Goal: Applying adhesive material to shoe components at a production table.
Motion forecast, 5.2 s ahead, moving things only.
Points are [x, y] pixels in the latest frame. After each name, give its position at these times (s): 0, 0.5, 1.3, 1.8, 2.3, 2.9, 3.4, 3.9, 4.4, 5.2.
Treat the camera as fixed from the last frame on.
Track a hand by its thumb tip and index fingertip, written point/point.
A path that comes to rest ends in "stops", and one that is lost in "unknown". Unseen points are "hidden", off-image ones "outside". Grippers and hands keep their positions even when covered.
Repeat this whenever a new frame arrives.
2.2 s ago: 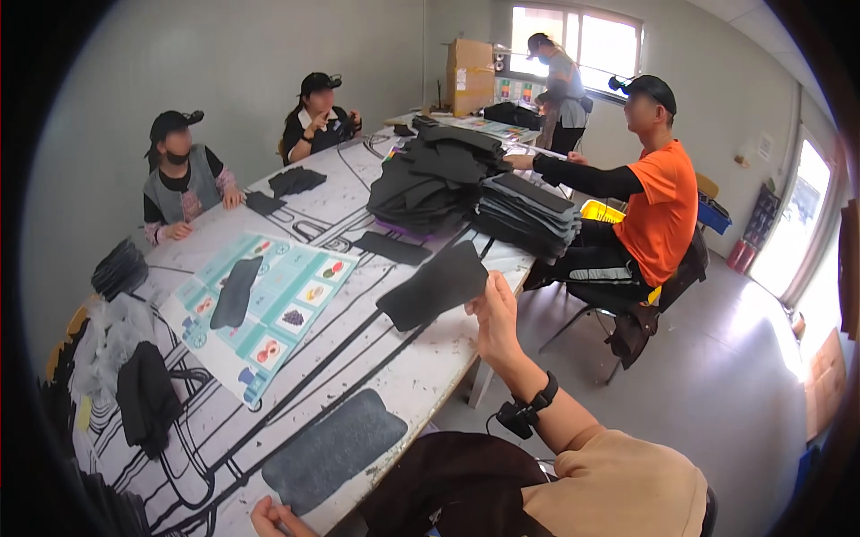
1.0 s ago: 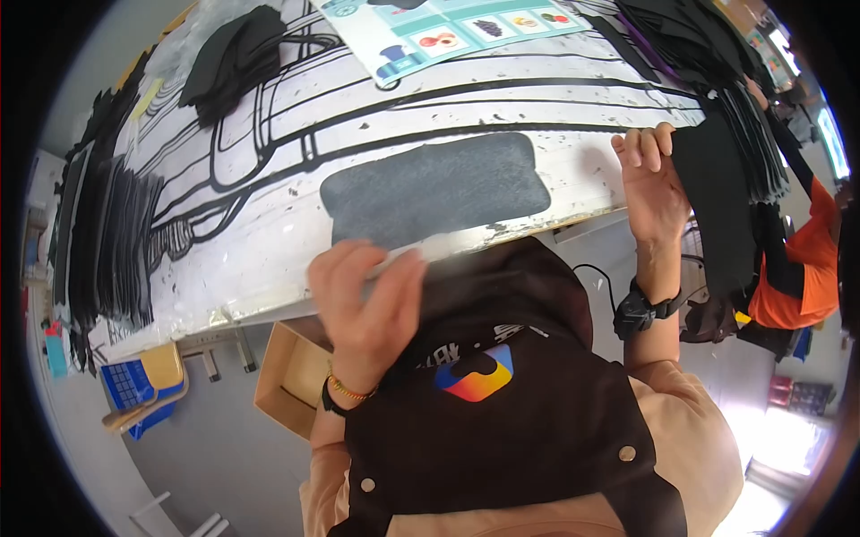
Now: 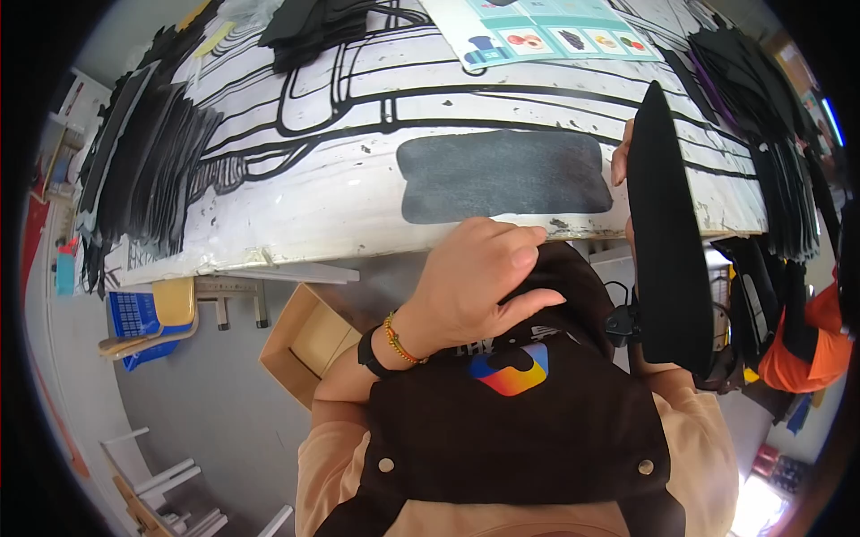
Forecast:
black fabric panel: [668, 228] [552, 184] [489, 151] [497, 148] [503, 161] stops
left hand: [550, 298]/[556, 234] [522, 266]/[488, 234] [428, 191]/[364, 163] [435, 202]/[407, 176] [426, 198]/[415, 188] [420, 192]/[414, 188] [427, 193]/[419, 188] stops
right hand: [641, 117]/[617, 138] [627, 131]/[604, 148] [594, 162]/[597, 173] [598, 165]/[601, 170] [599, 174]/[602, 178] [597, 174]/[600, 178] [597, 174]/[600, 178] [597, 178]/[600, 185] [589, 190]/[598, 202] [508, 231]/[508, 187]

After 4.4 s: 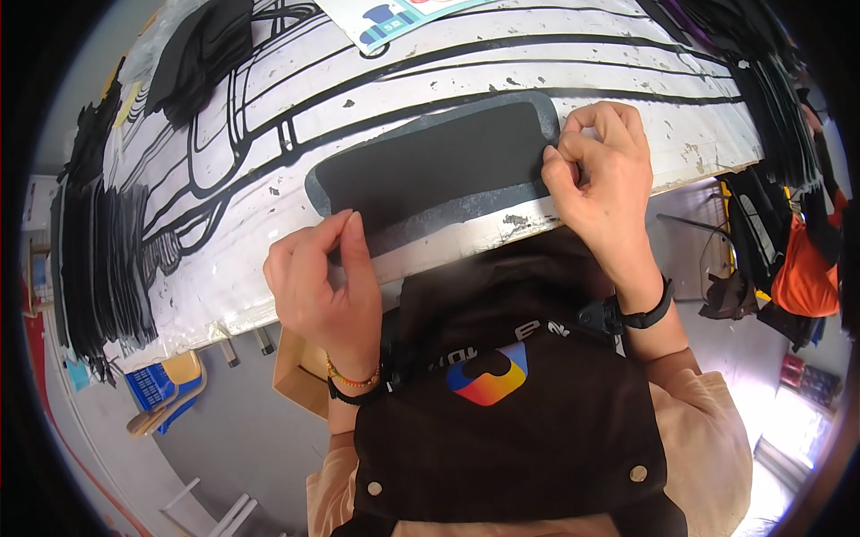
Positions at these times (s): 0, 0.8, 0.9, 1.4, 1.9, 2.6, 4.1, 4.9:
black fabric panel: [434, 162] [429, 164] [427, 163] [427, 172] [422, 182] [422, 178] [428, 158] [459, 176]
grey adhesive-coated panel: [438, 168] [438, 168] [438, 168] [432, 179] [433, 184] [431, 180] [432, 162] [461, 179]
left hand: [354, 218]/[347, 219] [348, 218]/[346, 221] [348, 218]/[346, 219] [306, 231]/[276, 211] [324, 220]/[305, 194] [325, 217]/[308, 195] [317, 216]/[307, 196] [345, 209]/[341, 194]
right hand: [553, 159]/[568, 171] [461, 238]/[447, 189] [459, 241]/[439, 188] [465, 225]/[450, 187] [418, 226]/[407, 190] [390, 227]/[375, 200] [431, 84]/[430, 70] [489, 119]/[456, 118]

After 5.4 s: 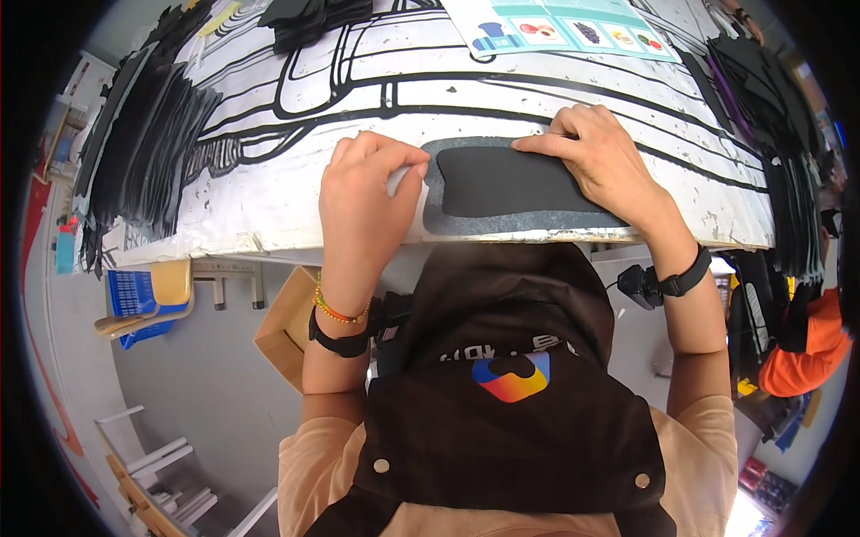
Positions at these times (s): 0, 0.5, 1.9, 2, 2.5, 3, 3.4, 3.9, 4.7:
black fabric panel: [524, 183] [522, 180] [531, 181] [528, 182] [532, 197] [524, 196] [537, 195] [527, 194] [533, 186]
grey adhesive-coated panel: [524, 185] [522, 183] [529, 187] [526, 187] [535, 194] [531, 195] [544, 196] [530, 196] [546, 189]
left hand: [417, 166]/[420, 158] [418, 163]/[423, 156] [504, 204]/[504, 154] [519, 220]/[509, 160] [521, 253]/[508, 168] [493, 247]/[538, 188] [491, 263]/[490, 155] [442, 221]/[419, 153] [516, 208]/[529, 182]
right hand: [559, 147]/[523, 145] [561, 152]/[526, 145] [552, 181]/[495, 166] [553, 189]/[502, 166] [612, 235]/[568, 206] [629, 272]/[600, 223] [628, 263]/[653, 207] [626, 264]/[635, 201] [626, 258]/[645, 194]

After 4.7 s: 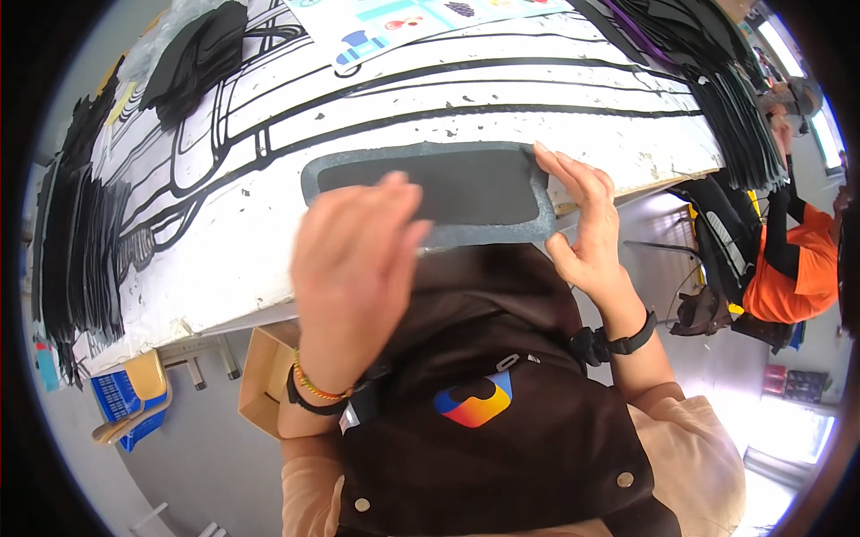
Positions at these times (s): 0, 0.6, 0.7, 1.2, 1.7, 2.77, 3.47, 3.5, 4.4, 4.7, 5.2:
black fabric panel: [433, 189] [424, 193] [422, 193] [424, 169] [422, 159] [386, 157] [438, 186] [441, 186] [436, 186] [434, 187] [424, 182]
left hand: [410, 223]/[410, 192] [509, 212]/[510, 199] [505, 194]/[500, 188] [394, 169]/[394, 170] [383, 157]/[387, 162] [307, 142]/[332, 146] [426, 161]/[411, 166] [430, 164]/[414, 168] [483, 239]/[487, 194] [477, 256]/[487, 195] [464, 255]/[472, 188]
right hand: [559, 231]/[556, 158] [559, 233]/[560, 150] [557, 232]/[559, 150] [555, 228]/[527, 169] [562, 224]/[530, 167] unknown

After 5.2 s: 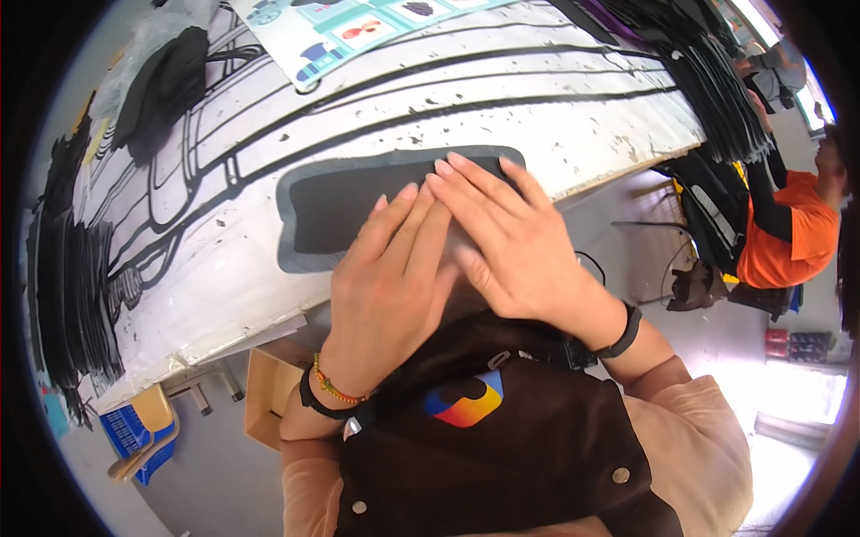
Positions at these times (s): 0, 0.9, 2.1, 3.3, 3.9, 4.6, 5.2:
black fabric panel: [395, 199] [402, 236] hidden hidden hidden hidden hidden
grey adhesive-coated panel: [399, 203] [403, 242] [41, 274] [38, 295] stops
second grey adhesive-coated panel: hidden outside outside outside [324, 161] [372, 157] [364, 185]
left hand: [446, 264]/[446, 197] [356, 286]/[372, 226] unknown
right hand: [470, 249]/[444, 181] [521, 256]/[480, 224] [549, 175]/[534, 134] [344, 26]/[337, 9] [422, 174]/[372, 154] [541, 156]/[516, 114] [510, 178]/[486, 132]

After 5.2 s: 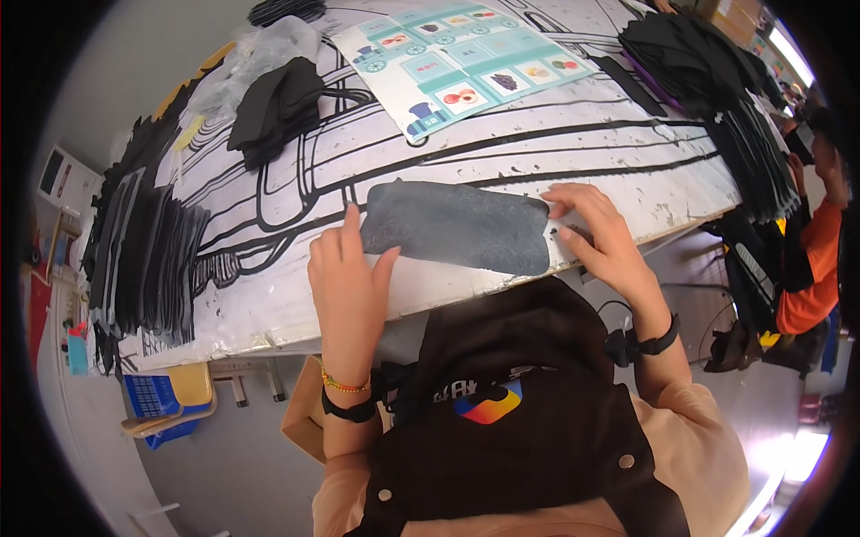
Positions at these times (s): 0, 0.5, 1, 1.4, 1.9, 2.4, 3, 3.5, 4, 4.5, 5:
second grey adhesive-coated panel: [457, 227] [456, 230] [456, 222] [478, 223] [478, 223] [478, 223] [478, 223] [478, 223] [478, 223] [478, 223] hidden
second black fabric panel: hidden hidden hidden [256, 105] [264, 101] [224, 109] [471, 214] [496, 263] [488, 233] [478, 204] [487, 218]
left hand: [391, 251]/[351, 206] [379, 268]/[342, 232] [344, 268]/[324, 242] [281, 228]/[267, 206] [272, 145]/[248, 122] [187, 137]/[185, 142] [347, 256]/[359, 267] [359, 276]/[369, 266] [425, 281]/[381, 244] [416, 253]/[394, 225] [428, 271]/[411, 266]
right hand: [568, 233]/[552, 196] [561, 210]/[545, 174] [573, 260]/[550, 245] [574, 241]/[566, 221] [575, 243]/[570, 207] [546, 248]/[533, 211] [554, 247]/[544, 213] [535, 235]/[548, 218] [569, 205]/[565, 191] [562, 193]/[558, 189] [570, 223]/[591, 234]

